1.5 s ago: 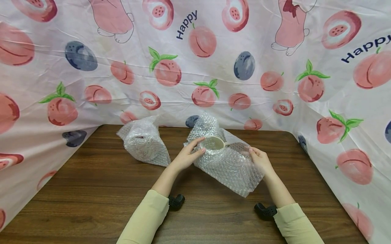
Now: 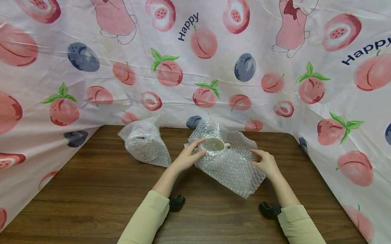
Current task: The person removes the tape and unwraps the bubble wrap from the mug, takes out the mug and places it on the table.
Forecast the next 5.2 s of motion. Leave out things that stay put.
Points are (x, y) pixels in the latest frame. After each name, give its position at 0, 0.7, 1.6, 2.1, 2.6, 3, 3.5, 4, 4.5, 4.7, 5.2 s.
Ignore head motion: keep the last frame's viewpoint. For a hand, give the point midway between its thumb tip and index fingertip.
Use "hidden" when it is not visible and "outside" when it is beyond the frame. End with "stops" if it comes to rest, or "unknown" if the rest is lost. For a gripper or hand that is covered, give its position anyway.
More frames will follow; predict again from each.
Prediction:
left hand: (199, 144) (199, 144) (199, 139) (201, 135) (202, 136) (200, 136) (196, 134) (190, 133) (183, 134) (180, 136) (172, 142)
right hand: (243, 156) (238, 162) (237, 166) stops

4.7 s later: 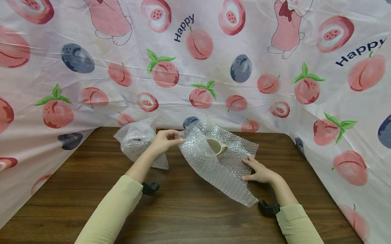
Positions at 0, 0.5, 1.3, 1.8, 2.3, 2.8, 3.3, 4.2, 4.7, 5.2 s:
clear bubble wrap sheet: (218, 161) (216, 163) (213, 168) (210, 172) (209, 175) (208, 176) (207, 176) (207, 177) stops
left hand: (177, 138) (168, 144) (157, 157) (152, 168) (153, 165) (163, 175) (166, 182) (171, 183) unknown

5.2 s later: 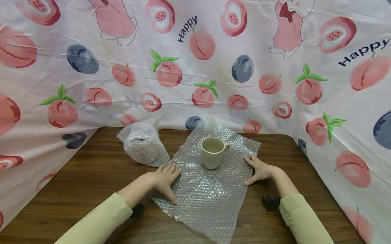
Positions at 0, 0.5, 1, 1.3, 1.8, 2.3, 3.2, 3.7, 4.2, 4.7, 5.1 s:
left hand: (174, 184) (177, 175) (184, 160) (188, 150) (196, 147) (199, 148) (203, 150) stops

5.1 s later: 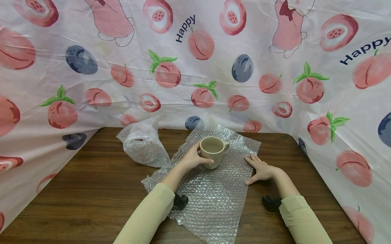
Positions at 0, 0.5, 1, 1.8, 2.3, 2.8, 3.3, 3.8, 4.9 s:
beige ceramic mug: (212, 152) (212, 152) (212, 153) (208, 151) (204, 149) (199, 147) (195, 147) (189, 144) (161, 133)
left hand: (204, 150) (204, 150) (203, 150) (199, 149) (195, 148) (189, 145) (185, 145) (180, 143) (154, 132)

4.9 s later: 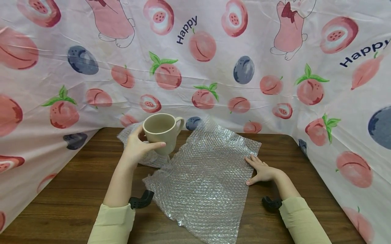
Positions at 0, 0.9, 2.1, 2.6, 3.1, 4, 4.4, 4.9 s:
beige ceramic mug: (161, 134) (132, 130) (101, 133) (98, 137) (96, 140) (98, 150) (99, 153) (101, 155)
left hand: (154, 133) (126, 128) (97, 131) (91, 135) (89, 139) (92, 148) (93, 151) (94, 153)

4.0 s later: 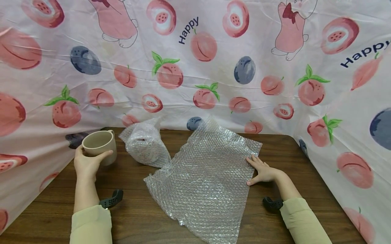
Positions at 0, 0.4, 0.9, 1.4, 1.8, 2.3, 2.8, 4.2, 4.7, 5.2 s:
left hand: (93, 147) (95, 149) (95, 152) (96, 152) (96, 152) (95, 151) (93, 145) (98, 127) (110, 127) (117, 129)

